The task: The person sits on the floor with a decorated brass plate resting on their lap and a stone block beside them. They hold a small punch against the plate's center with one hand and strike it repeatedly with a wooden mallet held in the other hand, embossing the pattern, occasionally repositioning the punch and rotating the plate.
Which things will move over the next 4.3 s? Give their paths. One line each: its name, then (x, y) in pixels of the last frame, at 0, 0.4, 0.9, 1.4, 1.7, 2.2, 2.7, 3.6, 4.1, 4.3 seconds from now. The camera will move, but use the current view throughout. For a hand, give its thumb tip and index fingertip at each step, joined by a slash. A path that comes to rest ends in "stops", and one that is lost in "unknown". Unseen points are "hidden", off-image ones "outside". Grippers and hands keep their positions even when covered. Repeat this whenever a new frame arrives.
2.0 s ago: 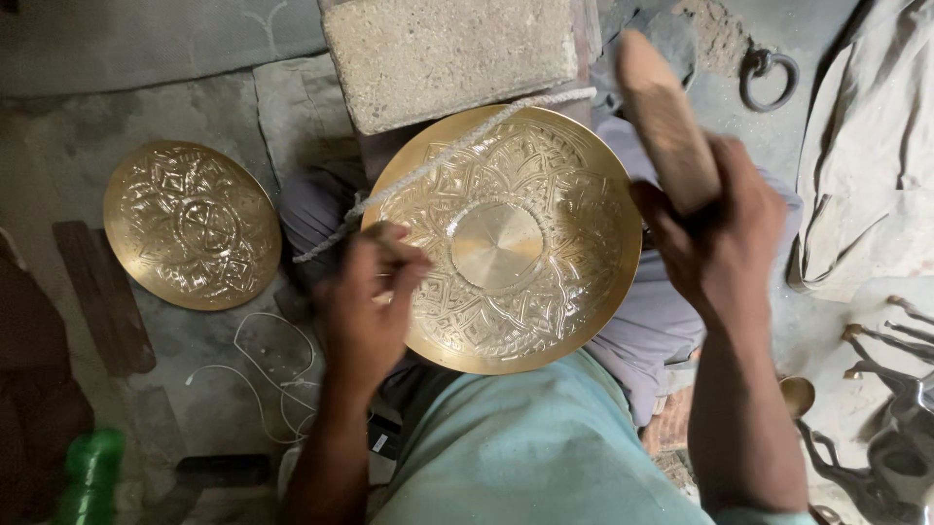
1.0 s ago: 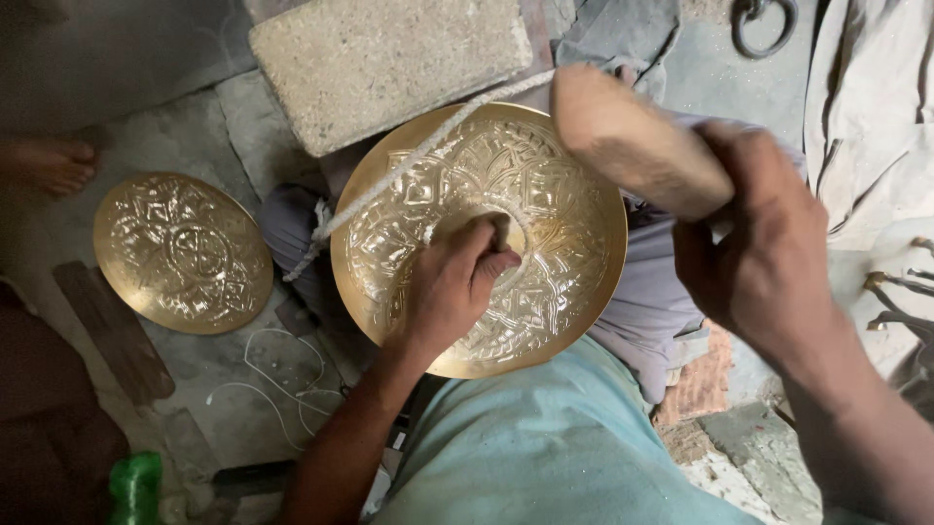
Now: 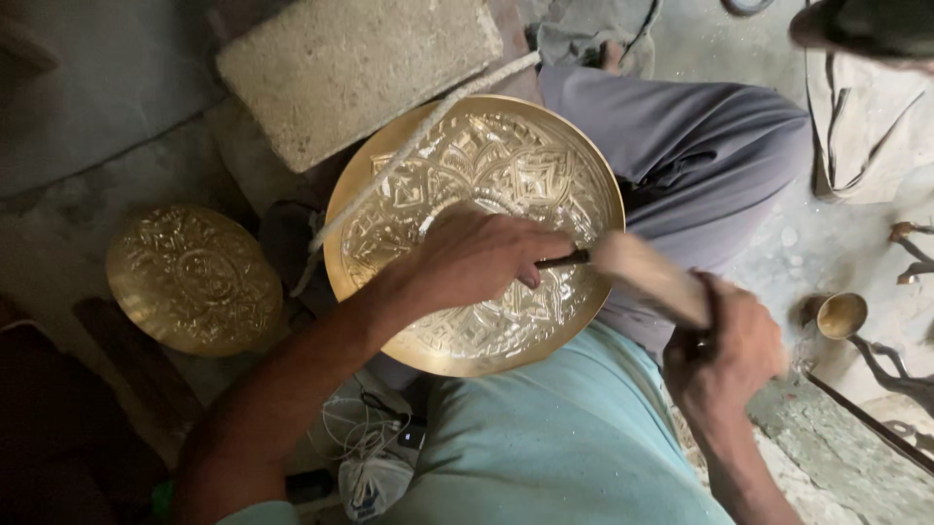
wooden mallet stick: (671, 289) (668, 294) (660, 302) (726, 283) (639, 297) (698, 212) (628, 135) (504, 147) (495, 160) (518, 154)
small metal punch: (560, 261) (557, 267) (543, 271) (535, 269) (530, 274) (418, 235) (442, 223) (404, 263) (413, 267) (416, 268)
left hand: (530, 256)/(583, 242) (519, 260)/(558, 260) (505, 273)/(554, 269) (500, 276)/(546, 258) (501, 283)/(542, 262) (437, 243)/(420, 237) (451, 246)/(438, 221) (426, 259)/(416, 269) (436, 262)/(423, 271) (439, 266)/(424, 277)
right hand: (681, 318)/(701, 279) (674, 316)/(714, 289) (665, 330)/(694, 286) (658, 322)/(689, 285) (661, 320)/(678, 284) (672, 272)/(709, 223) (640, 200)/(640, 140) (500, 134)/(463, 113) (495, 140)/(464, 113) (527, 137)/(504, 121)

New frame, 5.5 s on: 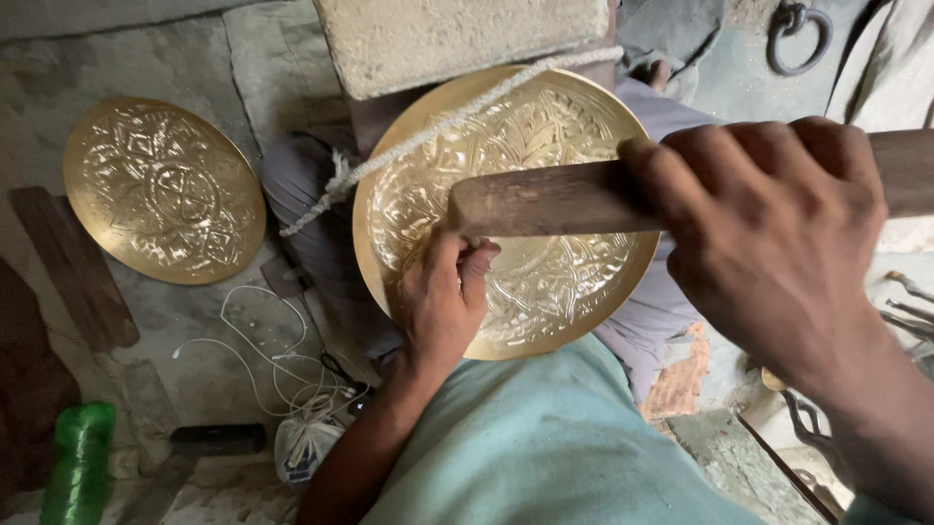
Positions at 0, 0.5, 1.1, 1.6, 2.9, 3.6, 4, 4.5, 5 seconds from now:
wooden mallet stick: (657, 193) (747, 197) (727, 194) (684, 173) (738, 216) (657, 187) (705, 209) (743, 300) (733, 316)
small metal punch: (470, 242) (447, 221) (486, 234) (508, 225) (522, 218) (488, 255) (547, 232) (594, 257) (593, 271)
left hand: (495, 246)/(474, 242) (475, 233)/(454, 221) (521, 242)/(498, 228) (535, 241)/(507, 237) (533, 238)/(527, 204) (525, 252)/(502, 246) (552, 253)/(541, 233) (557, 251)/(578, 259) (543, 259)/(585, 265)
right hand: (676, 182)/(646, 140) (735, 259)/(770, 200) (764, 226)/(772, 179) (723, 162)/(692, 120) (763, 246)/(776, 211) (705, 164)/(676, 145) (756, 207)/(747, 184) (718, 321)/(764, 302) (680, 338)/(725, 307)

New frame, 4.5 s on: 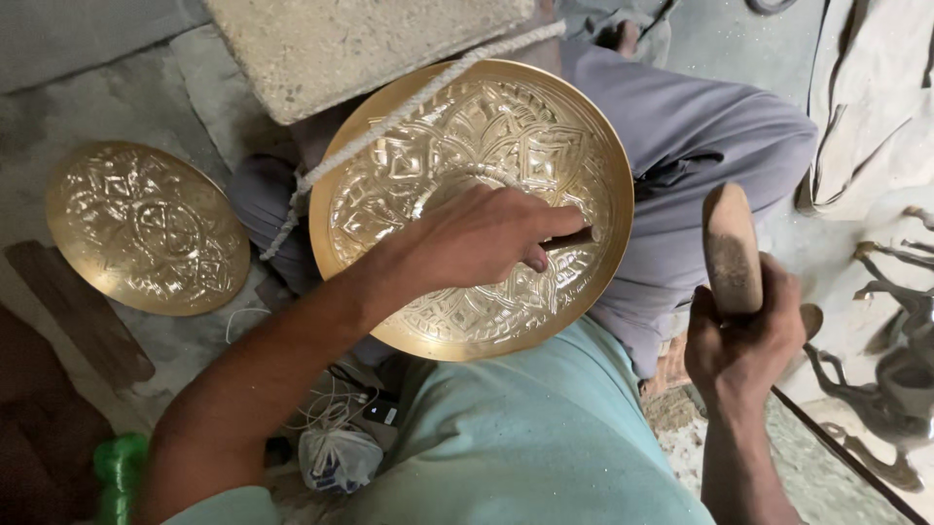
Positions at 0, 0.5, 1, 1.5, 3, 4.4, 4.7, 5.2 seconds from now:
wooden mallet stick: (734, 262) (725, 280) (746, 268) (696, 233) (779, 161) (615, 203) (612, 191) (645, 193)
small metal punch: (569, 239) (571, 253) (540, 218) (548, 236) (522, 219) (455, 254) (452, 243) (494, 244)
left hand: (531, 238)/(553, 243) (518, 247)/(562, 248) (538, 252)/(543, 210) (532, 254)/(547, 229) (520, 249)/(522, 212) (481, 250)/(462, 244) (482, 243)/(462, 243) (483, 243)/(464, 214)
right hand: (711, 287)/(756, 262) (673, 309)/(715, 272) (683, 309)/(732, 278) (685, 272)/(717, 236) (708, 237)/(770, 179) (633, 184)/(616, 154) (656, 172)/(629, 125) (685, 188)/(645, 139)

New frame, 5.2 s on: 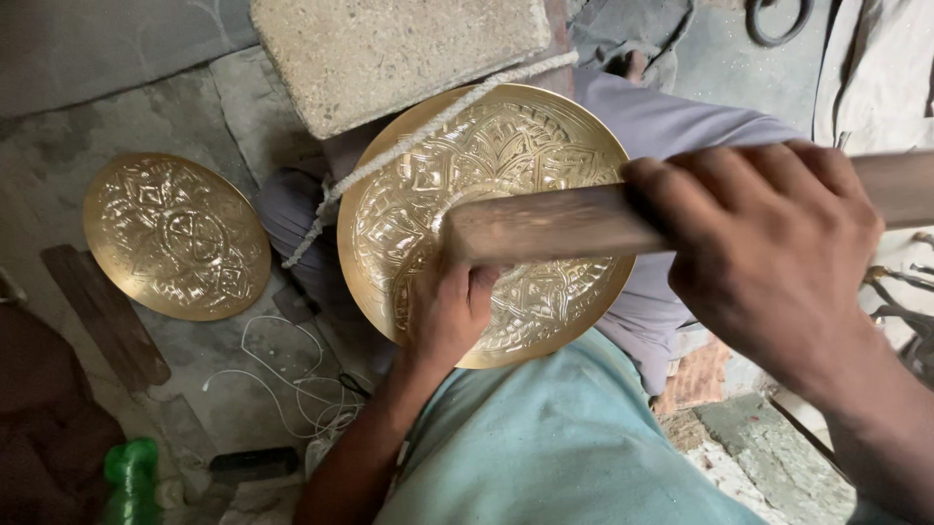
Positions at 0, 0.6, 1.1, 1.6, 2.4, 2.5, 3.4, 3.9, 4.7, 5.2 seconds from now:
wooden mallet stick: (657, 213) (691, 298) (702, 298) (721, 253) (682, 291) (718, 260) (633, 214) (665, 174) (659, 186) (618, 184)
small metal punch: (509, 259) (559, 262) (537, 237) (523, 253) (495, 219) (456, 218) (481, 234) (494, 243) (495, 253) (495, 251)
left hand: (498, 259)/(481, 230) (539, 276)/(548, 258) (539, 257)/(538, 241) (528, 276)/(527, 250) (507, 243)/(501, 227) (480, 236)/(467, 218) (496, 261)/(486, 236) (517, 256)/(497, 238) (512, 260)/(493, 254) (518, 257)/(504, 247)
right hand: (695, 209)/(657, 163) (708, 322)/(719, 273) (692, 323)/(717, 297) (668, 299)/(696, 259) (675, 323)/(698, 289) (686, 300)/(720, 267) (683, 207)/(648, 178) (749, 177)/(737, 139) (682, 196)/(646, 150) (679, 177)/(654, 146)

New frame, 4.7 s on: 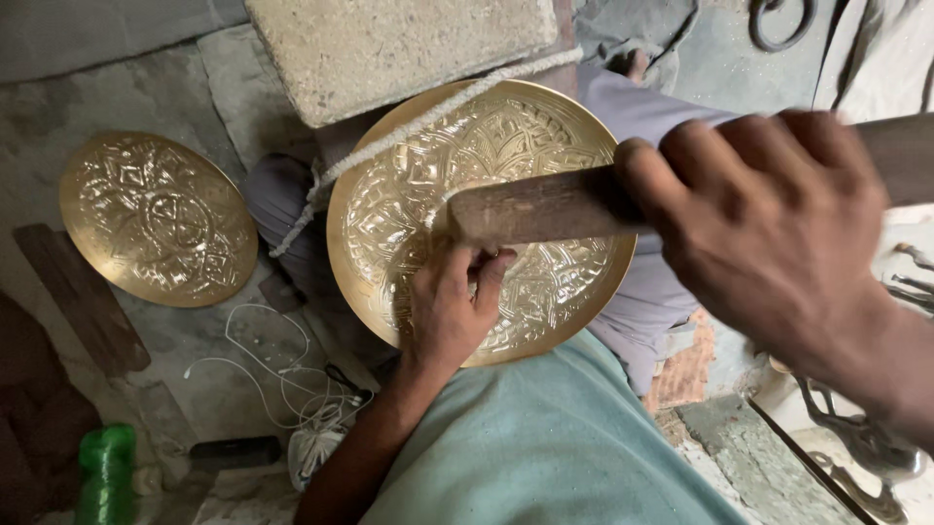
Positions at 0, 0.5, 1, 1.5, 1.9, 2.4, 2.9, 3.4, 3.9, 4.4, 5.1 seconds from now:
wooden mallet stick: (657, 193) (616, 188) (651, 197) (651, 197) (650, 202) (665, 203) (673, 197) (671, 199) (691, 186) (667, 205) (668, 178)
small metal punch: (487, 251) (488, 249) (488, 247) (490, 245) (491, 243) (493, 240) (500, 245) (502, 244) (508, 238) (518, 237) (485, 246)
left hand: (505, 259)/(486, 252) (510, 256)/(497, 246) (511, 254)/(489, 254) (511, 255)/(490, 248) (505, 255)/(494, 244) (509, 255)/(497, 226) (515, 258)/(504, 234) (517, 261)/(505, 231) (518, 264)/(505, 237) (520, 265)/(515, 230) (501, 267)/(484, 242)
right hand: (679, 203)/(646, 155) (677, 184)/(654, 152) (678, 190)/(661, 142) (670, 195)/(674, 155) (685, 201)/(665, 159) (732, 213)/(721, 165) (697, 181)/(693, 162) (707, 183)/(698, 172) (735, 220)/(715, 171) (704, 204)/(704, 170) (743, 190)/(735, 147)

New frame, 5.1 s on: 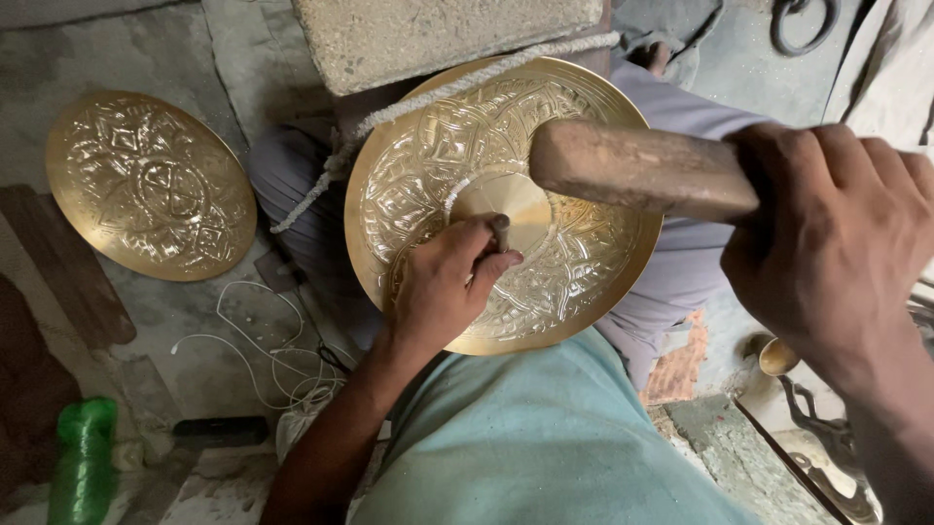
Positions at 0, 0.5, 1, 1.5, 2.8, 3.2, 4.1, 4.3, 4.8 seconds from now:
large engraved brass plate: (502, 206) (502, 206) (502, 206) (502, 206) (502, 206) (502, 212) (445, 217) (450, 216) (470, 211)
wooden mallet stick: (693, 175) (705, 233) (716, 251) (704, 239) (693, 252) (695, 181) (557, 276) (581, 282) (691, 183)
small metal punch: (501, 233) (533, 240) (545, 239) (535, 236) (551, 244) (373, 248) (364, 222) (351, 214) (411, 244)
left hand: (515, 256)/(499, 230) (533, 262)/(542, 233) (537, 260)/(538, 236) (529, 262)/(542, 225) (531, 267)/(540, 243) (414, 274)/(392, 249) (406, 233)/(372, 209) (402, 235)/(368, 199) (451, 243)/(426, 233)
right hand: (768, 191)/(766, 147) (733, 234)/(722, 203) (755, 271)/(754, 235) (730, 245)/(740, 199) (698, 284)/(712, 244) (645, 234)/(675, 206) (577, 314)/(594, 262) (607, 326)/(611, 265) (694, 255)/(716, 189)

